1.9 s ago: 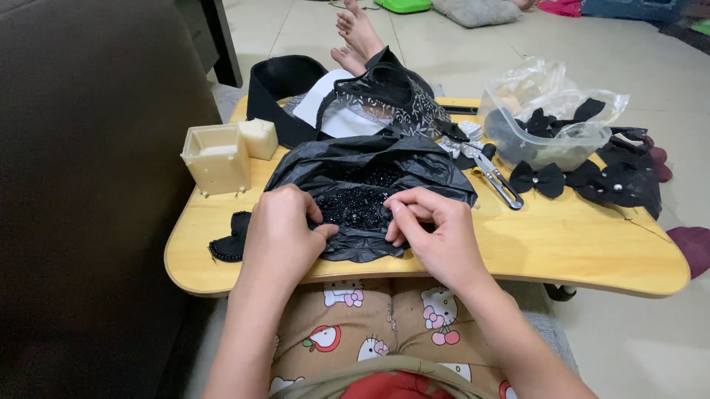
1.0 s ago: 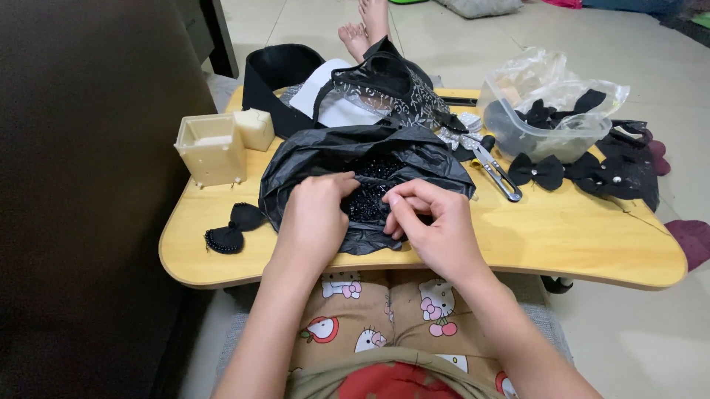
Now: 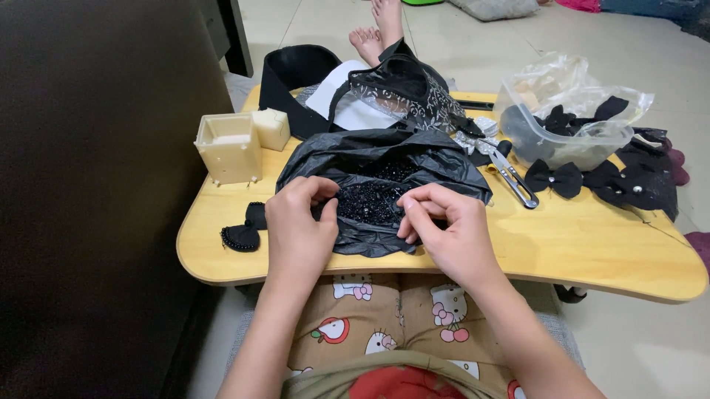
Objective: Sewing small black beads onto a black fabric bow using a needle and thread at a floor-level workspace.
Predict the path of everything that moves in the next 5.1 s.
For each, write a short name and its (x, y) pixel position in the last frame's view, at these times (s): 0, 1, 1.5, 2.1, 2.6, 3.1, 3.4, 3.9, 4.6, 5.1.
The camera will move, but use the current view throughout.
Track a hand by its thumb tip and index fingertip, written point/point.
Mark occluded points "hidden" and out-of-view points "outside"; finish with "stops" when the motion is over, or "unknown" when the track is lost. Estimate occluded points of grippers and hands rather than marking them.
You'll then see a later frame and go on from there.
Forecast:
threaded sewing needle: (399, 198) (399, 197) (400, 198) (400, 198) (400, 196) (391, 193) (409, 190) (392, 196) (402, 198) (385, 205)
left hand: (330, 205)/(337, 192) (367, 201)/(361, 187) (338, 202)/(347, 196) (328, 196)/(346, 192) (342, 218)/(379, 210) (320, 207)/(350, 195) (319, 208)/(349, 197) (343, 214)/(374, 196) (358, 203)/(368, 188) (344, 202)/(358, 188)
right hand: (408, 203)/(394, 209) (410, 203)/(396, 208) (410, 202)/(396, 209) (410, 204)/(396, 210) (410, 199)/(398, 212) (405, 201)/(400, 213) (417, 195)/(410, 207) (400, 202)/(398, 216) (412, 202)/(400, 213) (396, 213)/(392, 225)

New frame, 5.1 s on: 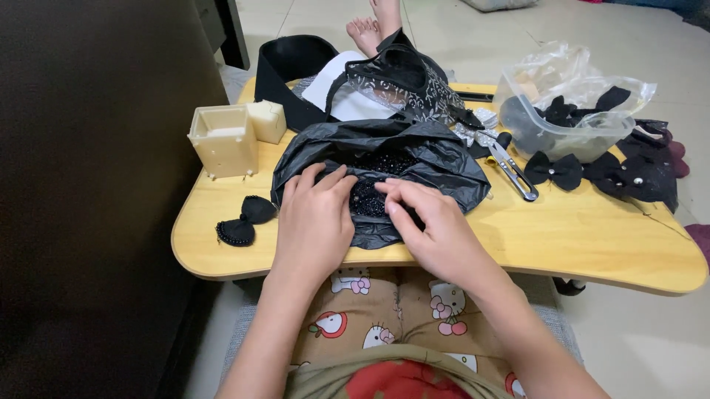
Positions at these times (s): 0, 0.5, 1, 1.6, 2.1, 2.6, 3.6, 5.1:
threaded sewing needle: (383, 198) (409, 186) (434, 179) (430, 179) (422, 182) (443, 168) (431, 177) (420, 183)
left hand: (341, 195)/(356, 181) (334, 201)/(360, 187) (343, 199)/(368, 181) (338, 205)/(369, 180) (338, 204)/(366, 178) (348, 189)/(355, 173) (368, 199)/(356, 229) (362, 220)/(350, 238)
right hand: (394, 206)/(390, 218) (417, 190)/(404, 200) (441, 180)/(425, 190) (440, 182)/(424, 189) (430, 181)/(413, 186) (455, 169)/(441, 175) (438, 178)/(426, 183) (428, 183)/(414, 192)

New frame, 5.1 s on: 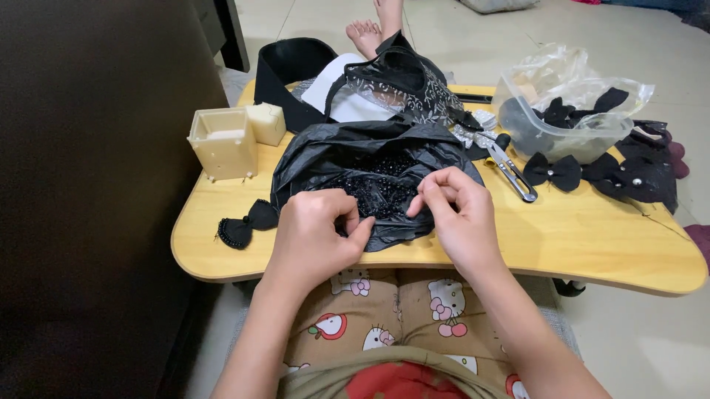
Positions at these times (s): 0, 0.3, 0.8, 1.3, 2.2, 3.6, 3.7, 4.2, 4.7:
threaded sewing needle: (419, 184) (412, 186) (429, 179) (416, 184) (397, 193) (454, 171) (444, 176) (434, 180) (446, 175)
left hand: (362, 221)/(349, 239) (363, 221)/(348, 240) (363, 221)/(348, 240) (364, 224)/(349, 241) (365, 223)/(348, 241) (362, 210)/(347, 224) (371, 206)/(366, 204) (404, 205)/(397, 184) (397, 195)/(388, 195)
right hand: (427, 184)/(414, 193) (421, 186)/(407, 194) (438, 180)/(425, 188) (422, 183)/(410, 194) (406, 194)/(398, 204) (466, 171)/(454, 174) (454, 177)/(443, 182) (441, 183)/(429, 190) (457, 180)/(445, 183)

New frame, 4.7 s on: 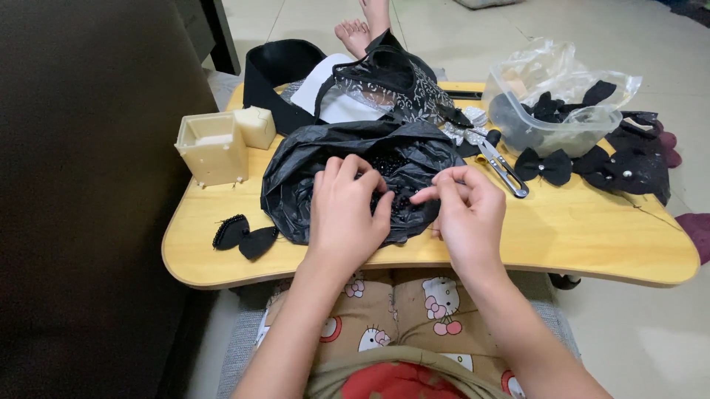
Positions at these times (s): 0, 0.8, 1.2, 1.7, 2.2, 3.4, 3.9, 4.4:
threaded sewing needle: (435, 175) (444, 174) (446, 174) (445, 175) (444, 176) (399, 185) stops
left hand: (387, 196)/(379, 196) (396, 189)/(387, 177) (371, 180)/(364, 180) (365, 184)/(362, 187) (387, 198)/(387, 199) (387, 178)/(381, 174) (387, 181)/(379, 173) (396, 185)/(384, 179)
right hand: (446, 179)/(434, 183) (453, 177)/(440, 181) (455, 177)/(444, 179) (455, 177)/(444, 179) (452, 177)/(441, 180) (409, 193)/(397, 193) (408, 195)/(395, 200) (409, 193)/(396, 202)

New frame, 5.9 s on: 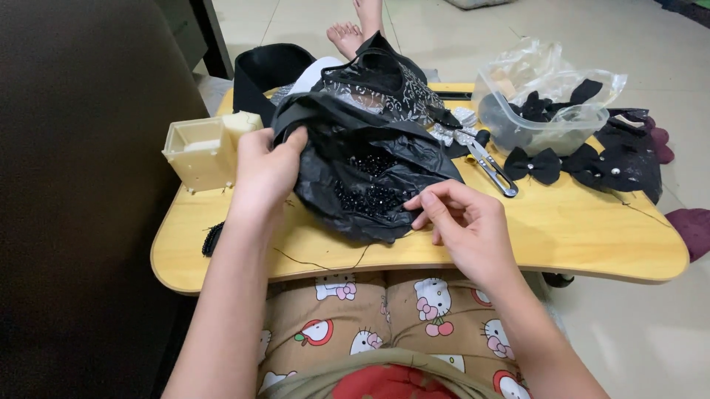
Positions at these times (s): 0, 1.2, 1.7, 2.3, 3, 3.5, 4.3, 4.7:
black plastic bag of beads: (366, 172) (333, 174) (361, 170) stops
threaded sewing needle: (420, 193) (343, 124) (440, 125) (397, 144) (404, 136) (405, 132) (411, 135) (430, 127)
left hand: (305, 128)/(308, 143) (304, 170)/(285, 165) (301, 170)/(279, 157) (338, 138)/(290, 120) (324, 129)/(317, 135) (339, 142)/(337, 140) (330, 138)/(326, 136) (315, 158)/(275, 99)
right hand: (424, 195)/(410, 204) (344, 125)/(337, 134) (441, 129)/(435, 138) (394, 150)/(394, 154) (405, 139)/(401, 150) (406, 134)/(402, 145) (413, 133)/(408, 143) (430, 131)/(426, 139)

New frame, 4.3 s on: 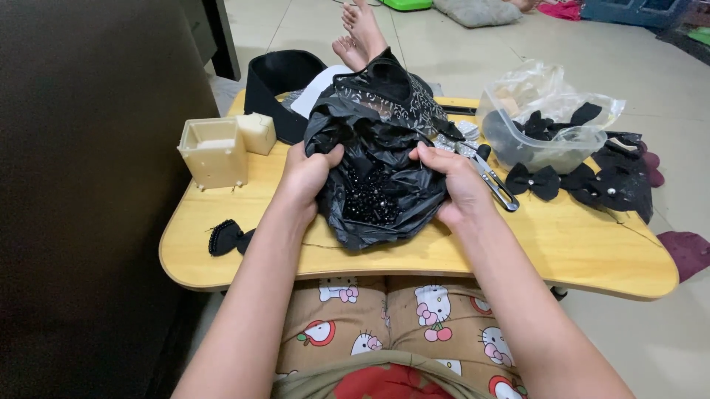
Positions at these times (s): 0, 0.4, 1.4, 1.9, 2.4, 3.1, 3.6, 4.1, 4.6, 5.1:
black plastic bag of beads: (375, 174) (377, 175) (361, 186) (370, 184) stops
threaded sewing needle: (419, 146) (439, 140) (406, 159) (391, 181) (400, 175) (423, 160) (372, 177) (373, 181) (374, 181) (443, 168)
small black bead: hidden hidden hidden hidden hidden hidden (366, 165) (367, 169) (369, 173) (440, 169)
left hand: (340, 145)/(336, 143) (326, 163)/(292, 104) (353, 198)/(354, 170) (346, 199)/(348, 195) (365, 173)/(360, 171) (349, 139)/(347, 141) (362, 165)/(355, 163) (363, 169)/(358, 167) (366, 166)/(362, 165) (334, 169)/(329, 171)
right hand: (421, 144)/(416, 154) (440, 144)/(435, 151) (409, 164)/(406, 181) (397, 182)/(391, 200) (408, 178)/(401, 195) (428, 162)/(412, 177) (382, 191)/(365, 188) (381, 191)/(365, 189) (382, 190)/(365, 192) (449, 167)/(441, 169)

